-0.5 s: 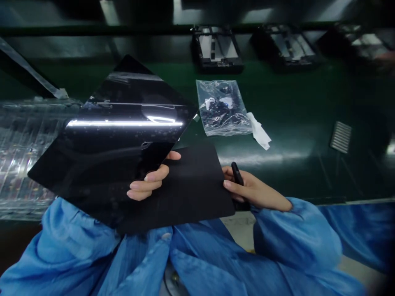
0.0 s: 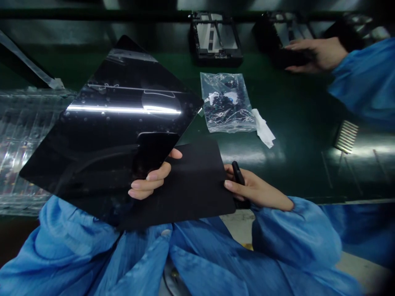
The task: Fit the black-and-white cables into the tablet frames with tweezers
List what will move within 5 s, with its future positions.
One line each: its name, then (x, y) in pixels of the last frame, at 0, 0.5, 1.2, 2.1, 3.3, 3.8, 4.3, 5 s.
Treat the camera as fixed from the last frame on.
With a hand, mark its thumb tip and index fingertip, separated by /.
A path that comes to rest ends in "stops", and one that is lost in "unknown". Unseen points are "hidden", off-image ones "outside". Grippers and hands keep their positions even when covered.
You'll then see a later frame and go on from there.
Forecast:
black tablet frame with screen: (110, 136) (175, 184) (147, 34) (25, 38) stops
black tweezers: (238, 177) hidden hidden (166, 123) (132, 203) (139, 199) (228, 100) (250, 92)
black foam sheet: (188, 185) (225, 195) (175, 59) hidden hidden hidden hidden hidden
left hand: (181, 151)/(149, 177) (148, 130)/(151, 118) (91, 145)/(86, 139) (85, 168)/(78, 164) (87, 180)/(103, 182) (90, 179)/(104, 183) (85, 179)/(83, 176) (115, 150)/(109, 140)
right hand: (220, 184)/(211, 177) (239, 161)/(214, 160) (205, 25)/(203, 39) (148, 131)/(151, 133) (104, 207)/(81, 210) (109, 206)/(93, 205) (210, 102)/(206, 103) (221, 91)/(224, 92)

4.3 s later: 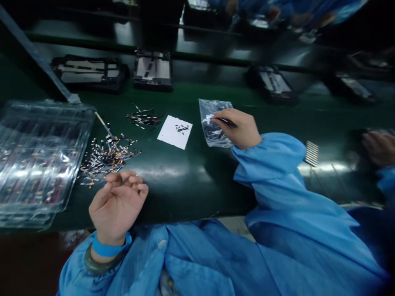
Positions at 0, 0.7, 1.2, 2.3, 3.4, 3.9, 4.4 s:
black tweezers: (226, 122) (243, 117) (218, 140) hidden (255, 149) (251, 143) (249, 142)
left hand: (112, 182)/(108, 181) (131, 158)/(129, 150) (119, 134)/(118, 134) (174, 160)/(176, 159) unknown
right hand: (211, 122)/(208, 123) (222, 115)/(223, 116) (198, 141)/(197, 141) (179, 154)/(173, 153) (238, 146)/(238, 143) (234, 141)/(232, 139) (233, 139)/(231, 140)

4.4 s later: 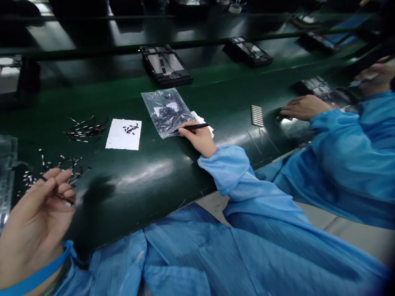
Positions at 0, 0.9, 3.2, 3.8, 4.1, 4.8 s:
black tablet frame with screen: (9, 78) (9, 78) (123, 163) (120, 201) (122, 201) (116, 201)
black tweezers: (193, 127) (139, 157) (219, 114) (132, 139) (125, 146) (105, 165)
black-and-white cable: hidden (112, 170) hidden (29, 206) (45, 210) (87, 188)
right hand: (178, 129)/(179, 129) (130, 155)/(135, 160) (212, 107)/(219, 112) (110, 157)/(119, 154) (109, 158)/(115, 159) (86, 177)/(93, 179)

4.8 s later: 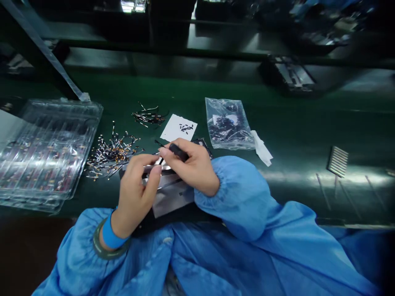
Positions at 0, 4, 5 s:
black tweezers: (175, 150) (185, 158) hidden
left hand: (156, 166)/(161, 161) (88, 172)/(95, 172) (165, 170)/(170, 156)
right hand: (159, 154)/(160, 159) (184, 149)/(175, 147) (193, 157)/(184, 154)

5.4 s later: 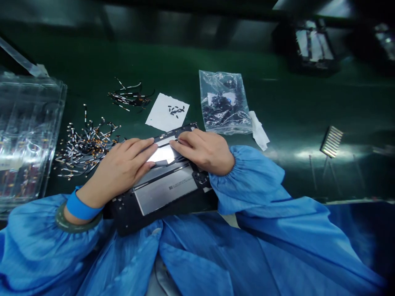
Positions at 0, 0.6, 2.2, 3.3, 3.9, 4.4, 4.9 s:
black tablet frame with screen: (162, 179) (163, 179) (159, 147) (69, 99) (185, 139) (165, 31) (106, 18)
black tweezers: hidden hidden (239, 163) (238, 172) (289, 130) (227, 24) (141, 154)
black foam sheet: hidden hidden (183, 199) (174, 182) (205, 172) hidden hidden
left hand: (152, 164)/(157, 147) (151, 162)/(157, 147) (123, 118)/(120, 137) (152, 159)/(133, 171) (93, 145)/(92, 121) (96, 157)/(110, 153) (106, 176)/(118, 193)
right hand: (182, 144)/(172, 140) (182, 144)/(172, 140) (227, 155)/(216, 166) (222, 183)/(198, 163) (247, 129)/(238, 128) (197, 10)/(191, 37) (103, 187)/(115, 172)

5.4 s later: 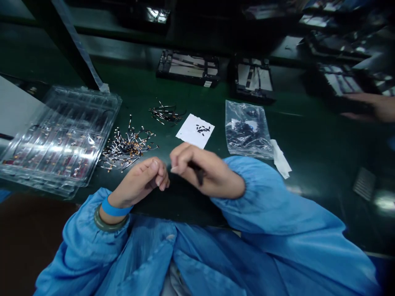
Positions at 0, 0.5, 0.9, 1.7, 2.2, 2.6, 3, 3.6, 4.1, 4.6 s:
black tweezers: (197, 172) (253, 120) (234, 124) (210, 127) (215, 127) (219, 126) (214, 128) (155, 147) (161, 146) (156, 163)
left hand: (161, 164)/(161, 179) (164, 164)/(160, 180) (148, 161)/(148, 150) (149, 159)/(147, 149) (150, 161)/(148, 150) (150, 161)/(148, 150) (150, 161)/(148, 150) (149, 164)/(149, 151) stops
right hand: (180, 166)/(185, 171) (248, 131)/(253, 130) (228, 128)/(224, 123) (207, 134)/(207, 135) (205, 135)/(207, 137) (210, 134)/(209, 134) (207, 135)/(208, 136) (154, 149)/(152, 148) (156, 148)/(156, 146) (161, 153)/(151, 148)

